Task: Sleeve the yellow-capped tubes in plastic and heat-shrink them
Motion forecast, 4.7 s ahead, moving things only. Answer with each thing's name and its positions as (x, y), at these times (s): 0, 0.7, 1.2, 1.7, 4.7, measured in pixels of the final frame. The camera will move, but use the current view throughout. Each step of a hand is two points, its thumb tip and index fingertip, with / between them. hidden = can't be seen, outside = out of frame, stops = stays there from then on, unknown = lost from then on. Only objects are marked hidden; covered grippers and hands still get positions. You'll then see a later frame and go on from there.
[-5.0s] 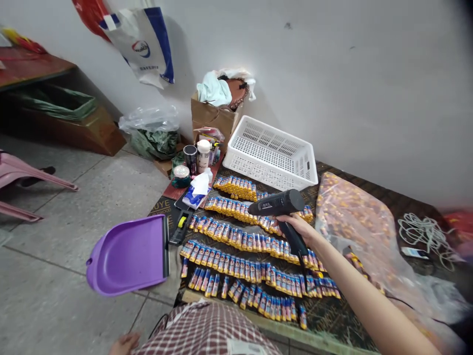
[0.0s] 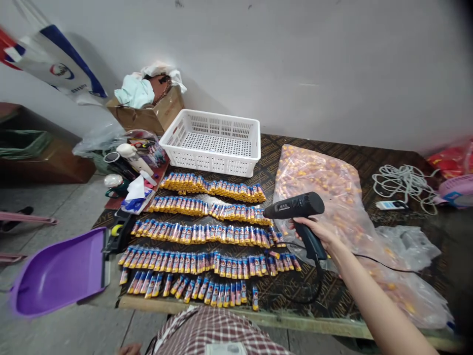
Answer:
black heat gun: (297, 208) (246, 190) (323, 252) (434, 341) (166, 268)
right hand: (292, 219)/(292, 223) (245, 203)/(244, 208) unknown

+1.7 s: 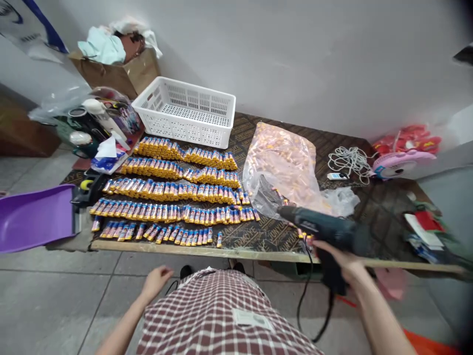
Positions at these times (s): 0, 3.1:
black heat gun: (325, 231) (136, 195)
left hand: (173, 272)/(172, 277) (136, 321)/(138, 325)
right hand: (311, 241)/(312, 245) (130, 213)/(136, 216)

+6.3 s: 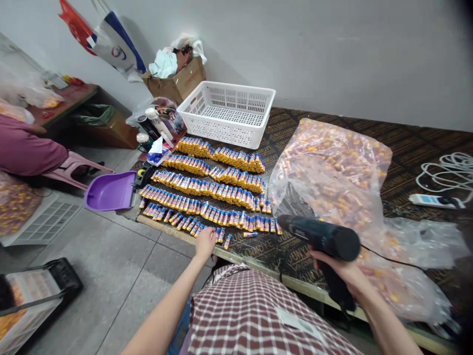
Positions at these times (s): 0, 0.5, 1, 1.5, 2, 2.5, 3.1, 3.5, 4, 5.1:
black heat gun: (324, 238) (344, 252) (306, 237) (295, 238) (269, 234) (279, 234) (282, 227) (281, 225) (241, 216) (215, 216)
bunch of yellow-capped tubes: (229, 218) (241, 221) (240, 222) (239, 227) (227, 231) (227, 231) (224, 226) (228, 227) (216, 229) (216, 229)
left hand: (214, 234)/(216, 233) (246, 221)/(237, 211) (247, 223)/(237, 213) (243, 244)/(243, 234) (205, 257)/(207, 252) (195, 253)/(197, 249) (223, 216)/(212, 204) (226, 220)/(223, 212) (202, 225)/(193, 216) (177, 247)/(178, 243)
right hand: (309, 251)/(309, 251) (329, 264)/(326, 264) (299, 251)/(297, 250) (291, 253)/(287, 252) (267, 251)/(265, 251) (274, 250)/(275, 250) (271, 241)/(271, 242) (271, 239)/(270, 239) (235, 231)/(237, 231) (209, 233)/(213, 234)

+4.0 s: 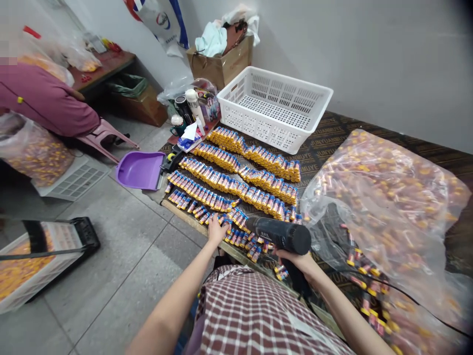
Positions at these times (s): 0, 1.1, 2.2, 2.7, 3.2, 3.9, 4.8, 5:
black heat gun: (282, 235) (254, 229) (255, 214) (329, 267) (323, 270) (269, 232) (375, 298) (373, 298)
bunch of yellow-capped tubes: (239, 232) (239, 232) (239, 232) (248, 233) (254, 233) (246, 237) (273, 244) (275, 250)
left hand: (226, 225)/(217, 214) (197, 242)/(198, 238) (216, 232)/(217, 226) (246, 225)/(241, 209) (246, 223)/(245, 211) (223, 249)/(219, 237) (287, 254)/(284, 236) (286, 266)/(288, 250)
right hand: (275, 251)/(274, 250) (247, 247)/(249, 248) (245, 229)/(249, 233) (311, 280)/(311, 281) (308, 283)/(304, 284) (261, 249)/(265, 250) (356, 308)/(348, 302) (356, 309)/(349, 305)

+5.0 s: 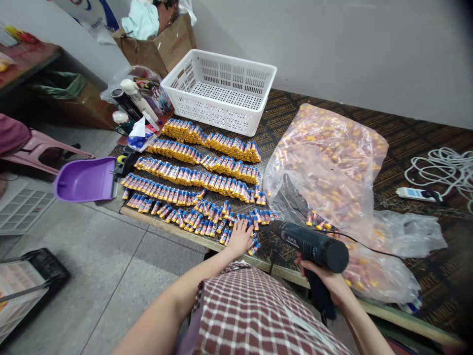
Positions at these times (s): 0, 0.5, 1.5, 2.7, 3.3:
black heat gun: (313, 246) (280, 234) (191, 207) (274, 260) (237, 228)
bunch of yellow-capped tubes: (232, 228) (230, 225) (230, 225) (219, 220) (200, 217)
left hand: (253, 240)/(254, 226) (199, 247)/(200, 241) (126, 225)/(130, 222) (225, 237)/(231, 232) (148, 238)/(151, 233)
right hand: (300, 259)/(298, 257) (274, 252)/(273, 251) (178, 221)/(184, 222) (253, 264)/(257, 265) (226, 242)/(229, 246)

